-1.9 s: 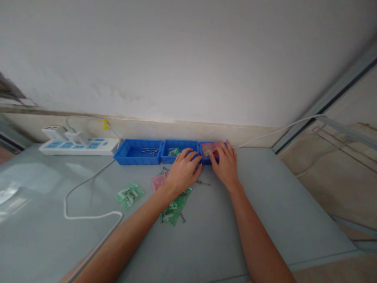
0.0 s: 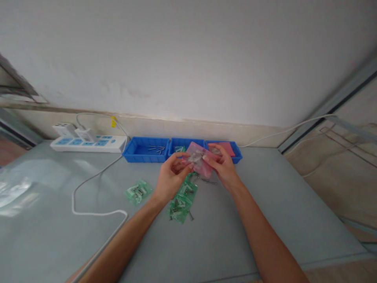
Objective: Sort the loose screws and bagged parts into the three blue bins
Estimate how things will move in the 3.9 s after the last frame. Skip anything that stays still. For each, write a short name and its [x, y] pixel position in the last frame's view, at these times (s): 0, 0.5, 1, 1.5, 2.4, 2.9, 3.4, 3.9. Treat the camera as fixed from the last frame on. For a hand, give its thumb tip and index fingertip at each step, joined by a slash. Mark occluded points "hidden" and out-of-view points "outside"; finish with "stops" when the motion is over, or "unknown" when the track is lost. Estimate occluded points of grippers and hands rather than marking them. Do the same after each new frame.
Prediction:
pink bag of parts: [199, 160] [222, 145] [216, 146] [217, 150] stops
green bag of parts: [139, 192] [139, 192] [139, 192] [139, 192] [159, 178] [170, 171] [169, 173] [173, 171]
green bag of parts: hidden hidden hidden hidden [187, 182] [186, 175] [197, 149] [190, 150]
left hand: [197, 164]/[190, 157] [206, 159]/[209, 154] [212, 161]/[215, 155] [205, 163]/[208, 159] [150, 195]/[163, 180] [161, 174]/[173, 164] [169, 173]/[173, 165] [162, 170]/[172, 159]
right hand: [202, 159]/[207, 146] [227, 145]/[225, 143] [215, 152]/[211, 144] [213, 154]/[210, 146] [186, 197]/[190, 181] [190, 173]/[194, 171] [201, 155]/[204, 151] [198, 158]/[199, 157]

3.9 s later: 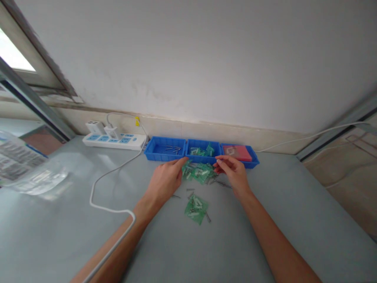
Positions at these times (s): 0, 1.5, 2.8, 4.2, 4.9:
green bag of parts: [190, 171] [191, 172] [196, 175] [201, 168] [208, 152]
left hand: [180, 169]/[189, 159] [184, 179]/[192, 169] [197, 181]/[198, 169] [198, 163]/[199, 163] [205, 213]/[204, 192]
right hand: [216, 160]/[216, 159] [215, 160]/[214, 159] [220, 158]/[219, 156] [206, 168]/[206, 169] [216, 159]/[213, 158]

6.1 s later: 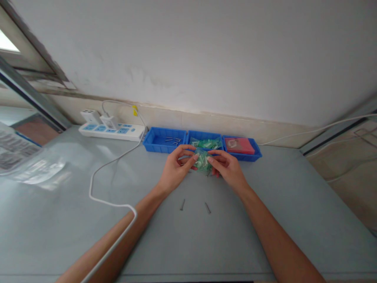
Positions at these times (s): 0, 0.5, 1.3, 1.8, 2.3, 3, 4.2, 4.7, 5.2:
green bag of parts: [202, 161] [214, 142] [211, 144] [211, 144] [211, 144] [211, 144] hidden hidden hidden
green bag of parts: [205, 163] [205, 163] [205, 163] [205, 163] [205, 163] [208, 158] [208, 143] stops
long metal screw: [208, 208] [208, 208] [202, 185] [198, 178] hidden hidden hidden hidden hidden
long metal screw: [183, 204] [183, 204] [195, 182] [187, 170] hidden hidden hidden hidden hidden
left hand: [201, 156]/[196, 150] [200, 168]/[195, 166] [205, 182]/[199, 186] [192, 158]/[185, 170] [196, 162]/[193, 171] [196, 166]/[197, 168] [199, 170]/[204, 163] [202, 173]/[208, 163] [203, 176]/[206, 162]
right hand: [208, 159]/[207, 155] [219, 151]/[219, 145] [205, 183]/[201, 184] [204, 180]/[203, 181] [206, 165]/[204, 162] [214, 158]/[209, 160] [223, 173]/[227, 174] [220, 173]/[213, 162] [209, 172]/[202, 165]

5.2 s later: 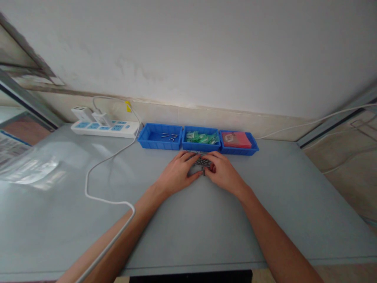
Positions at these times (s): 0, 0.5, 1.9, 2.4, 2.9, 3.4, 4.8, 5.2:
long metal screw: hidden hidden [193, 190] [193, 190] [178, 183] hidden hidden hidden
left hand: [200, 171]/[202, 157] [192, 162]/[196, 160] [171, 137]/[175, 146] [188, 155]/[186, 163] [185, 154]/[184, 161] [187, 155]/[190, 153] [184, 150]/[184, 148] [197, 165]/[198, 161]
right hand: [206, 167]/[199, 161] [202, 162]/[198, 161] [205, 157]/[204, 156] [198, 187]/[192, 187] [183, 188]/[180, 185] [203, 156]/[204, 157] [211, 162]/[206, 161] [209, 162]/[206, 162]

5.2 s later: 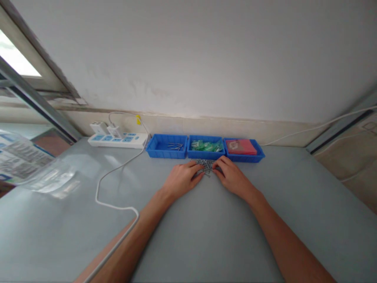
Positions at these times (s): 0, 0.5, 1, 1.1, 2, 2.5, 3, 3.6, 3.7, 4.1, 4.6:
long metal screw: hidden hidden [193, 153] [179, 144] [179, 147] hidden hidden hidden hidden hidden hidden
long metal screw: hidden hidden hidden hidden hidden [209, 167] [198, 159] [178, 147] hidden hidden hidden
left hand: [203, 173]/[204, 169] [204, 171]/[205, 160] [191, 157]/[191, 156] [180, 150]/[180, 149] [199, 165]/[199, 165] [207, 172]/[211, 165] [196, 160]/[195, 160] [193, 159]/[194, 160] [195, 160]/[195, 162] [200, 165]/[201, 162] [207, 170]/[206, 168]
right hand: [214, 170]/[212, 170] [212, 163]/[212, 165] [213, 163]/[211, 160] [214, 164]/[211, 162] [214, 166]/[208, 165] [213, 166]/[212, 162] [212, 164]/[210, 158] [214, 167]/[212, 170] [214, 167]/[212, 170] [212, 161]/[213, 163] [211, 162]/[209, 158]

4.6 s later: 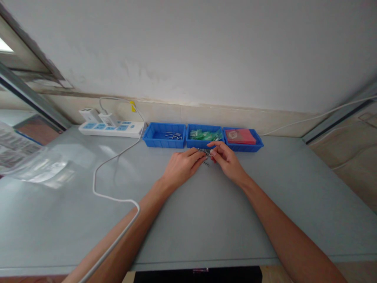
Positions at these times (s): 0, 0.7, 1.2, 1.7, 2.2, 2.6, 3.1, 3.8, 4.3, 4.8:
long metal screw: hidden hidden hidden [210, 148] [211, 147] [207, 153] [175, 137] [174, 136] hidden hidden
long metal screw: hidden hidden hidden hidden hidden hidden hidden [213, 148] [213, 147] [206, 153]
left hand: [206, 159]/[205, 157] [183, 142]/[184, 139] [197, 152]/[198, 150] [198, 155]/[201, 152] [203, 159]/[206, 148] [203, 159]/[207, 153] [178, 137]/[178, 136] [199, 157]/[201, 154] [202, 158]/[205, 149] [203, 158]/[206, 156]
right hand: [210, 151]/[208, 147] [210, 158]/[206, 157] [213, 157]/[209, 155] [212, 153]/[211, 150] [212, 150]/[214, 145] [208, 157]/[210, 150] [213, 158]/[209, 156] [215, 150]/[212, 148] [215, 147]/[213, 146] [209, 156]/[206, 149]

